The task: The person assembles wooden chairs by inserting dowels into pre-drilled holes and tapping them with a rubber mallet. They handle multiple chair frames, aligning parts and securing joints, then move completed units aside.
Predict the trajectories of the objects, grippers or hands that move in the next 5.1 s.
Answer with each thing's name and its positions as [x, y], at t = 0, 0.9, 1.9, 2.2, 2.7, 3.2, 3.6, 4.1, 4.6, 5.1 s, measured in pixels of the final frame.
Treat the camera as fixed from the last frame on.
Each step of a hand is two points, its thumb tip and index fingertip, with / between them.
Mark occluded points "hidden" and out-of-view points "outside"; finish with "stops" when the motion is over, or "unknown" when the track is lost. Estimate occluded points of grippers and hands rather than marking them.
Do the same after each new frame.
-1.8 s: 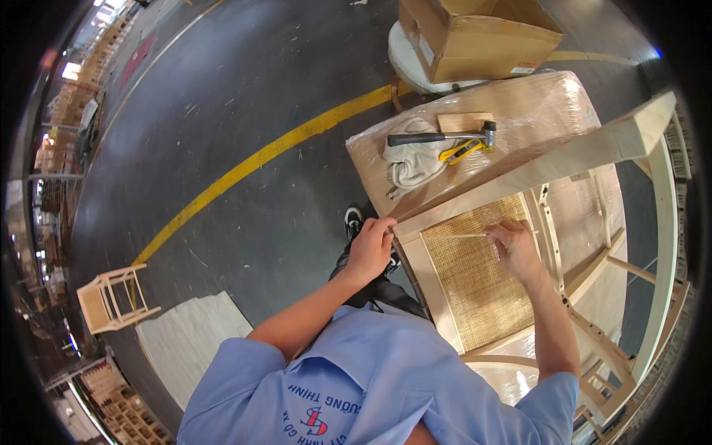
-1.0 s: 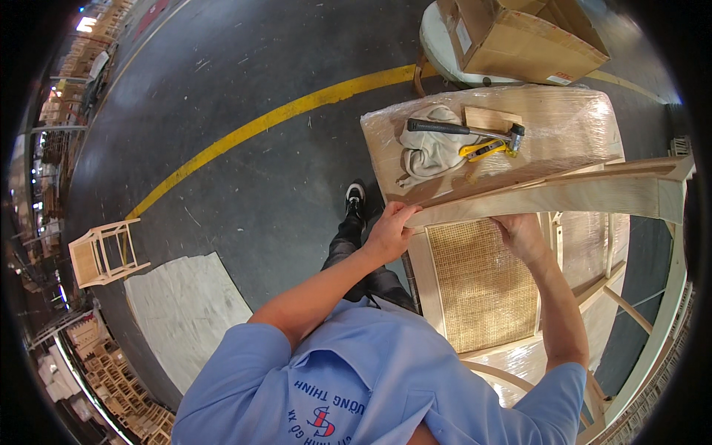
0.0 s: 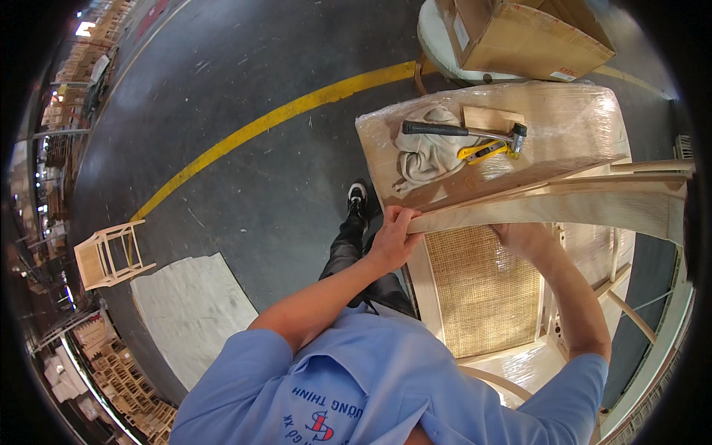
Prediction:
left hand: [419, 235]/[416, 213] [422, 236]/[417, 215] [464, 161]/[464, 163] [516, 195]/[508, 192] [511, 202]/[506, 190] [508, 204]/[505, 188] [509, 204]/[505, 188] [516, 199]/[506, 188] [529, 204]/[517, 194] [429, 143]/[428, 147]
right hand: [489, 219]/[480, 208] [496, 231]/[487, 220] [485, 214]/[480, 218] [485, 204]/[479, 213] [483, 205]/[478, 211] [478, 207]/[477, 213] [482, 206]/[476, 212] [474, 208]/[469, 215] [490, 258]/[490, 254] [360, 263]/[362, 261]

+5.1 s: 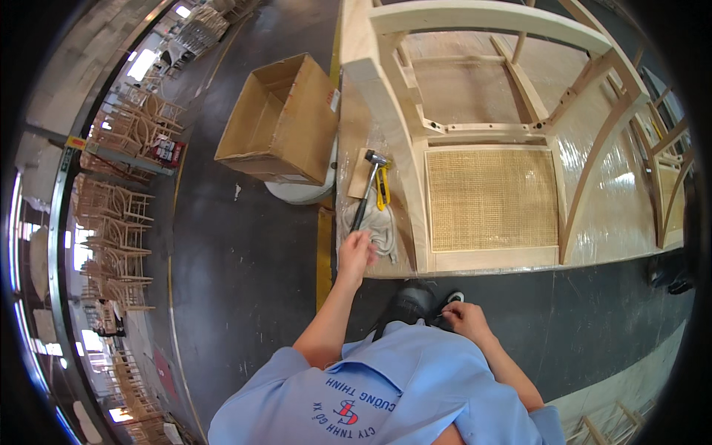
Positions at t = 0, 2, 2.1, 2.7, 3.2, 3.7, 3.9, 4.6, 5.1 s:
rubber mallet with black grip: [368, 187] [446, 200] [445, 200] [443, 209] [437, 185] [444, 213] [443, 213] [437, 205] [440, 215]
small wooden block: [360, 175] [360, 175] [360, 175] [360, 175] [360, 175] [360, 175] [360, 175] [380, 154] [418, 154]
left hand: [366, 232]/[371, 233] [436, 191]/[430, 179] [436, 191]/[430, 179] [436, 191]/[431, 181] [435, 190]/[430, 182] [434, 198]/[428, 178] [392, 185]/[382, 166] [395, 163]/[391, 141] [421, 165]/[420, 135]
right hand: [445, 312]/[445, 310] [448, 220]/[451, 215] [448, 220]/[451, 214] [448, 230]/[452, 224] [443, 209]/[446, 203] [444, 234]/[448, 229] [445, 233]/[449, 228] [441, 231]/[443, 228] [442, 243]/[445, 238]

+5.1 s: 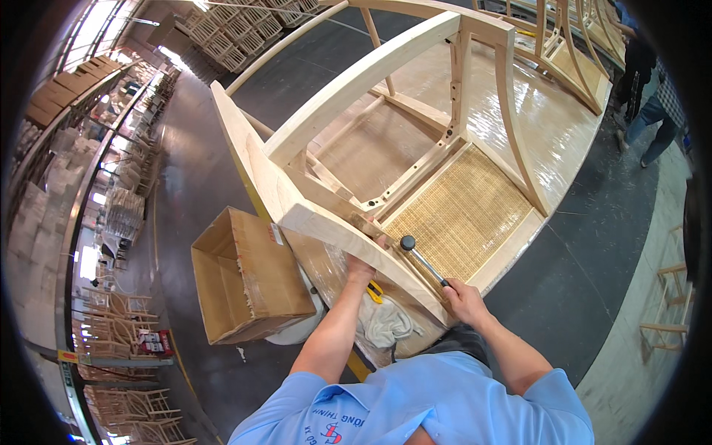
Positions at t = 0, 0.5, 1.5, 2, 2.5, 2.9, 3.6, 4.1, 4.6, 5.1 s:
rubber mallet with black grip: [427, 265] [419, 250] [426, 267] [436, 274] [437, 284] [442, 287] [445, 285] [447, 278] [452, 281] [461, 286]
small wooden block: [376, 234] hidden hidden [400, 263] hidden hidden [395, 285] [427, 283] [432, 293] [430, 299]
left hand: [385, 239]/[367, 216] [399, 242]/[384, 219] [379, 238]/[392, 231] [411, 266]/[411, 250] [416, 272]/[413, 250] [415, 272]/[413, 253] [414, 279]/[392, 250] [420, 271]/[399, 247] [425, 276]/[404, 256] [426, 279]/[402, 259]
right hand: [446, 288]/[446, 282] [442, 278]/[439, 262] [452, 297]/[450, 282] [460, 306]/[458, 289] [462, 316]/[461, 298] [465, 320]/[464, 301] [469, 312]/[466, 295] [479, 299]/[471, 284] [484, 298]/[476, 282] [490, 305]/[483, 288]

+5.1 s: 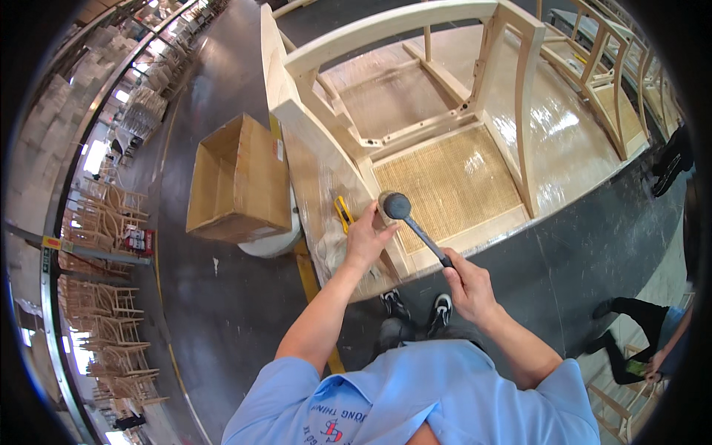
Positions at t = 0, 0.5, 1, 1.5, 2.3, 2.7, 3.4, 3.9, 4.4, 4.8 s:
rubber mallet with black grip: [424, 237] [423, 244] [429, 257] [433, 263] [441, 272] [453, 274] [468, 241] [441, 259] [438, 267] [463, 269]
small wooden block: [382, 220] [383, 227] [389, 238] [397, 250] [397, 249] [407, 247] [390, 221] [398, 236] [400, 251] [399, 277]
left hand: [397, 225]/[381, 200] [402, 236]/[385, 209] [406, 243]/[392, 217] [411, 257]/[397, 233] [413, 259]/[396, 235] [417, 258]/[399, 235] [403, 233]/[385, 210] [410, 251]/[393, 226] [411, 258]/[395, 235] [409, 288]/[391, 266]
right hand: [445, 266]/[444, 247] [447, 277]/[446, 258] [451, 286]/[450, 268] [457, 295]/[457, 272] [464, 302]/[461, 284] [467, 296]/[465, 281] [483, 278]/[476, 262] [454, 282]/[450, 263] [462, 293]/[458, 276] [472, 295]/[470, 281]

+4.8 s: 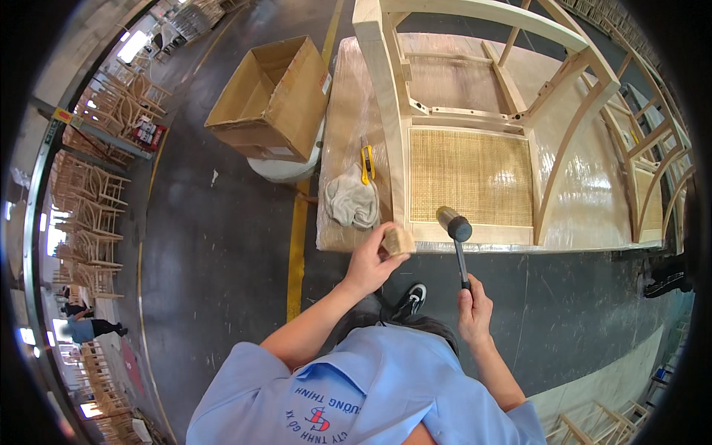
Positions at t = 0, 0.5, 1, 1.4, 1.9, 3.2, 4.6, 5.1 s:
rubber mallet with black grip: [461, 259] [428, 248] [425, 253] [417, 249] [429, 251] [334, 155] [386, 135] [386, 135]
small wooden block: [398, 241] [392, 265] [394, 273] [394, 273] [393, 273] [288, 231] [367, 139] [361, 139]
yellow utility knife: [367, 164] [367, 164] [367, 164] [367, 164] [367, 164] [367, 164] [402, 265] [416, 254]
left hand: [404, 256]/[394, 228] [395, 284]/[392, 257] [392, 291]/[395, 267] [393, 291]/[395, 267] [391, 291]/[394, 268] [295, 214]/[293, 206] [367, 145]/[364, 132] [395, 224]/[392, 213]
right hand: [461, 287]/[462, 274] [436, 278]/[439, 269] [429, 283]/[434, 272] [429, 282]/[435, 272] [429, 283]/[435, 271] [360, 200]/[363, 186] [391, 265]/[402, 261] [414, 259]/[414, 260]

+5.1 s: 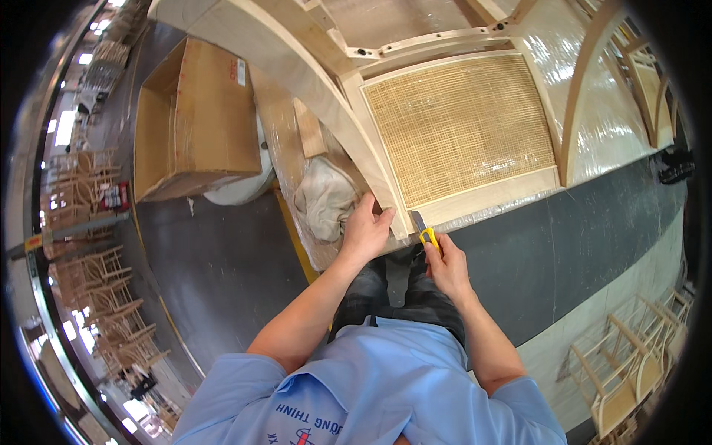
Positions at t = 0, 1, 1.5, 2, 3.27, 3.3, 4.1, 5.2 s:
right hand: [427, 243]/[427, 241] [430, 238]/[432, 233] [431, 237]/[433, 231] [430, 240]/[430, 235] [431, 241]/[430, 235] [432, 241]/[430, 235] [432, 240]/[431, 234] [438, 240]/[438, 229]

